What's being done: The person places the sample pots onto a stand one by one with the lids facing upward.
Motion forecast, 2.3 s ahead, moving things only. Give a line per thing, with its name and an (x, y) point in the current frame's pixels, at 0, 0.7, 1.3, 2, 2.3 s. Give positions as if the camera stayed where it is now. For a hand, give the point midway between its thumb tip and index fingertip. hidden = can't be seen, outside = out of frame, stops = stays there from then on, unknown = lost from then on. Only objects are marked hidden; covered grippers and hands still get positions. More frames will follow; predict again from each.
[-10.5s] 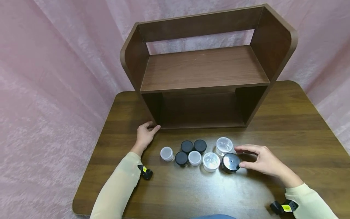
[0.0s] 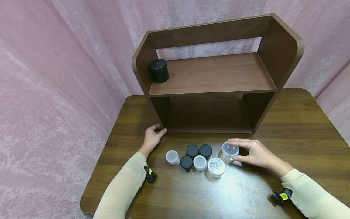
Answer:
large clear plastic pot with lid: (230, 151) (229, 150) (231, 146) (231, 138) (227, 133)
right hand: (229, 151) (228, 150) (230, 146) (231, 138) (227, 132)

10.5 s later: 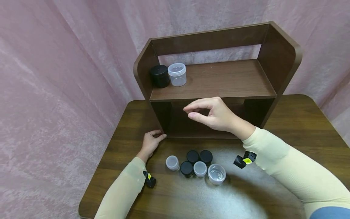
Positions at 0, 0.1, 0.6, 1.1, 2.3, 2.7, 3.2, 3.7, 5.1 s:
large clear plastic pot with lid: (217, 174) (217, 174) (217, 174) (217, 174) (222, 167) (226, 164) (225, 164) (225, 162) (214, 102)
right hand: (186, 114) (190, 122) (212, 147) (217, 167) (221, 168) (224, 165) (223, 164) (224, 162) (217, 101)

